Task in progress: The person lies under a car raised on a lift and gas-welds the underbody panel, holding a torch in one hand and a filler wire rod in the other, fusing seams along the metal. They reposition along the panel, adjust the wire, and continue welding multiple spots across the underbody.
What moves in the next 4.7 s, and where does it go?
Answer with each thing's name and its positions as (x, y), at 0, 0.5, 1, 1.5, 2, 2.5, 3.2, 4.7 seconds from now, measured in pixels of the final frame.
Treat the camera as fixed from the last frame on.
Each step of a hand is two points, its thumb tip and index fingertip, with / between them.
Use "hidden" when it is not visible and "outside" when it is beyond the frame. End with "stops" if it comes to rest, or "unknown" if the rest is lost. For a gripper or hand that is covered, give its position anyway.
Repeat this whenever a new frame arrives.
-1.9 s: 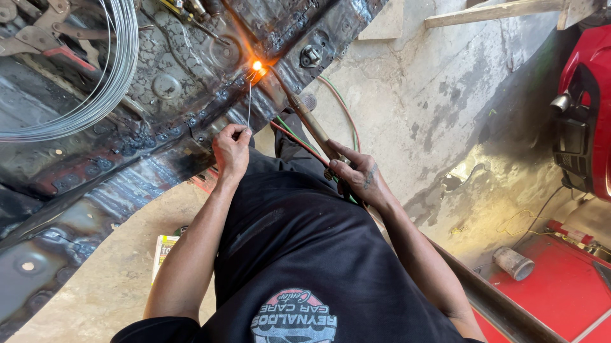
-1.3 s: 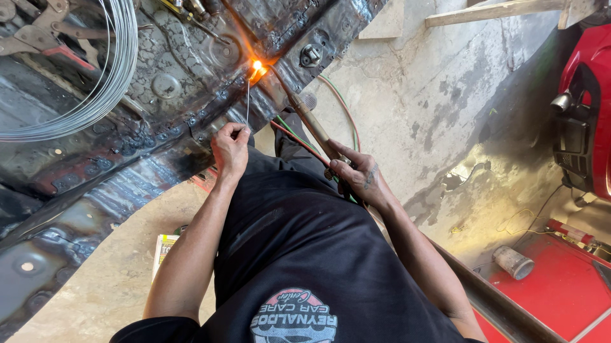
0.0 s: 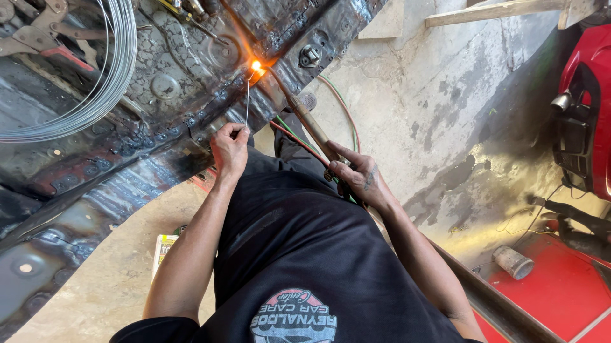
gas welding torch: (306, 119) (306, 120) (306, 120) (306, 120) (307, 121) (306, 120) (305, 120) (291, 118)
short filler wire: (247, 103) (247, 103) (248, 102) (248, 102) (249, 102) (249, 101) (248, 99) (235, 100)
right hand: (331, 164)/(329, 142) (329, 163)/(327, 143) (330, 164)/(327, 144) (330, 164)/(327, 144) (330, 164)/(328, 143) (330, 163)/(327, 143) (329, 164)/(326, 144) (320, 164)/(316, 144)

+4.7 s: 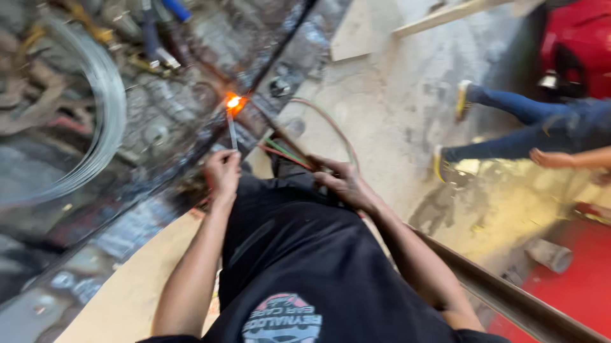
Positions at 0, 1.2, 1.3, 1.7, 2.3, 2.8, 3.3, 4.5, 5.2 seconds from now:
gas welding torch: (284, 138) (280, 137) (280, 137) (278, 135) (278, 134) (279, 135) (286, 136) (251, 194) (286, 220)
short filler wire: (232, 131) (235, 137) (235, 137) (232, 134) (233, 133) (234, 132) (214, 119) (258, 190) (269, 218)
yellow-handled hammer: hidden hidden hidden hidden hidden hidden outside outside (241, 80)
left hand: (238, 150)/(238, 150) (240, 153)/(242, 155) (240, 153)/(242, 155) (238, 151)/(240, 152) (238, 150)/(240, 151) (240, 150)/(241, 151) (240, 127)/(240, 126) (300, 180)/(297, 180) (318, 190)/(313, 191)
right hand: (319, 176)/(312, 158) (307, 171)/(301, 154) (306, 170)/(300, 154) (303, 169)/(298, 151) (304, 169)/(298, 151) (308, 171)/(301, 153) (309, 175)/(301, 150) outside (262, 70)/(242, 66)

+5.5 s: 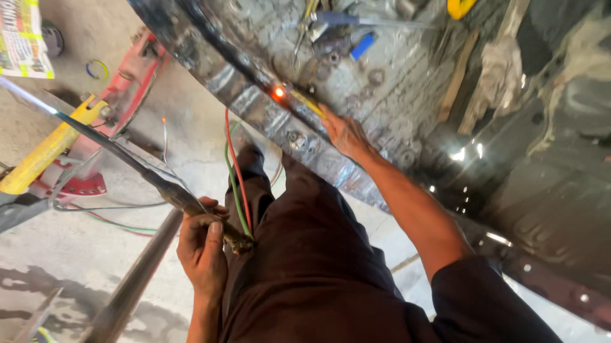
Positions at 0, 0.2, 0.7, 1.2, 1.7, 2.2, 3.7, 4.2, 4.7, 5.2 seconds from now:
gas welding torch: (172, 191) (176, 202) (179, 208) (177, 211) (182, 210) (183, 207) (209, 156) (251, 136) (356, 185) (381, 168)
short filler wire: (169, 164) (175, 179) (176, 186) (176, 192) (177, 188) (179, 185) (200, 119) (255, 110) (255, 110) (261, 101)
yellow-handled hammer: (308, 103) (310, 105) (303, 99) (311, 104) (297, 91) (310, 104) (405, 105) (417, 111) stops
left hand: (217, 223)/(217, 218) (222, 230)/(222, 226) (224, 233)/(223, 229) (222, 233)/(223, 229) (224, 233)/(223, 228) (225, 231)/(224, 226) (239, 190)/(240, 184) (259, 168)/(260, 165) (249, 133)/(251, 136) (251, 116)/(253, 108)
right hand: (320, 120)/(318, 99) (320, 121)/(318, 98) (317, 117)/(313, 97) (319, 119)/(317, 98) (308, 108)/(305, 86) (322, 121)/(320, 102) (396, 132)/(406, 110) (254, 232)/(268, 193) (319, 242)/(325, 223) (347, 223)/(353, 208)

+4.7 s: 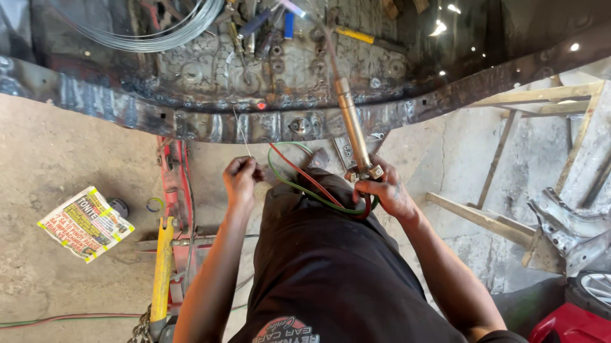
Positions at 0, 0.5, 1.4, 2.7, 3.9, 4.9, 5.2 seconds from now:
gas welding torch: (350, 119) (359, 92) (360, 59) (355, 56) stops
long filler wire: hidden hidden hidden hidden (159, 88) (250, 39) outside
left hand: (254, 153)/(256, 155) (249, 144)/(247, 139) (136, 53)/(111, 56) (106, 38)/(119, 37) (106, 37)/(127, 37) (93, 75)/(111, 45) (31, 210)/(59, 184)
right hand: (359, 183)/(354, 168) (368, 152)/(368, 141) (374, 71)/(362, 83) (134, 47)/(118, 33) (187, 101)/(159, 78) outside outside

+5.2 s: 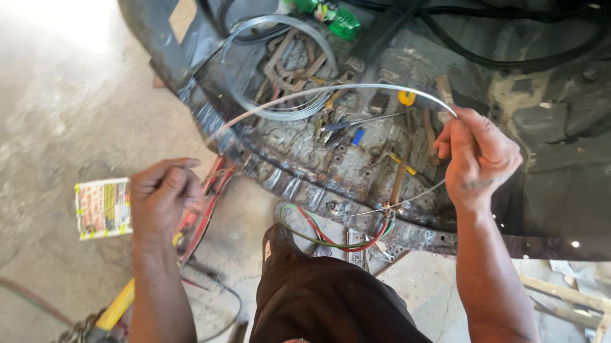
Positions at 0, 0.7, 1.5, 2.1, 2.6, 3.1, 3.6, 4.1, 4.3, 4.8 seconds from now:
long filler wire: (368, 86) (287, 143) (305, 154) (301, 210) (320, 227) (284, 206) (310, 223) (319, 194) (283, 175) (326, 216)
left hand: (178, 169)/(196, 163) (198, 168)/(208, 169) (221, 155)/(227, 159) (233, 157)/(228, 141) (287, 225)/(290, 215) (223, 152)/(230, 144) (279, 205)/(283, 178) (275, 172)/(282, 171) (231, 137)/(244, 125) (302, 214)/(309, 190)
right hand: (449, 126)/(444, 112) (359, 162)/(349, 152) (360, 188)/(349, 175) (328, 228)/(316, 216) (343, 236)/(333, 226) (306, 246)/(298, 245) (337, 236)/(324, 228) (344, 231)/(336, 224) (307, 241)/(299, 241) (351, 230)/(340, 223)

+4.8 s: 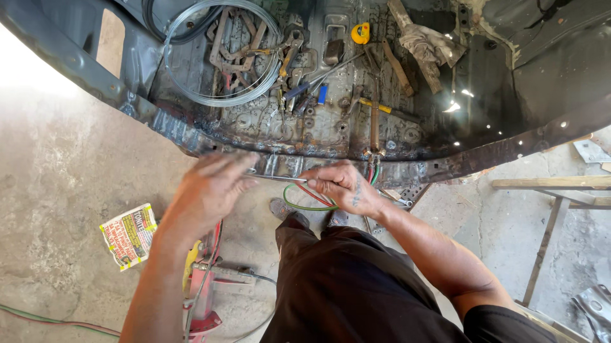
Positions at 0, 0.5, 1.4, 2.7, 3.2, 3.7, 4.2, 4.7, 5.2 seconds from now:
gas welding torch: (374, 124) (374, 124) (374, 124) (374, 124) (380, 132) (377, 140) (370, 153) (341, 128) (391, 175)
long filler wire: (272, 177) (276, 149) (285, 155) (231, 159) (238, 132) (233, 138) stops
blue lighter: (323, 93) (323, 93) (323, 93) (323, 93) (323, 93) (326, 107) (329, 121) (326, 127) (321, 138)
left hand: (249, 183)/(247, 158) (238, 154)/(241, 150) (262, 164)/(263, 140) (211, 176)/(219, 173) (239, 159)/(237, 152) (340, 114)/(343, 102) (335, 135)/(340, 124) (336, 185)/(335, 191) (318, 131)/(320, 131)
right hand: (309, 184)/(299, 180) (313, 159)/(304, 153) (315, 161)/(306, 156) (353, 161)/(354, 147) (372, 166)/(392, 160) (363, 189)/(367, 185) (346, 214)/(358, 197) (337, 195)/(354, 160) (423, 245)/(418, 202)

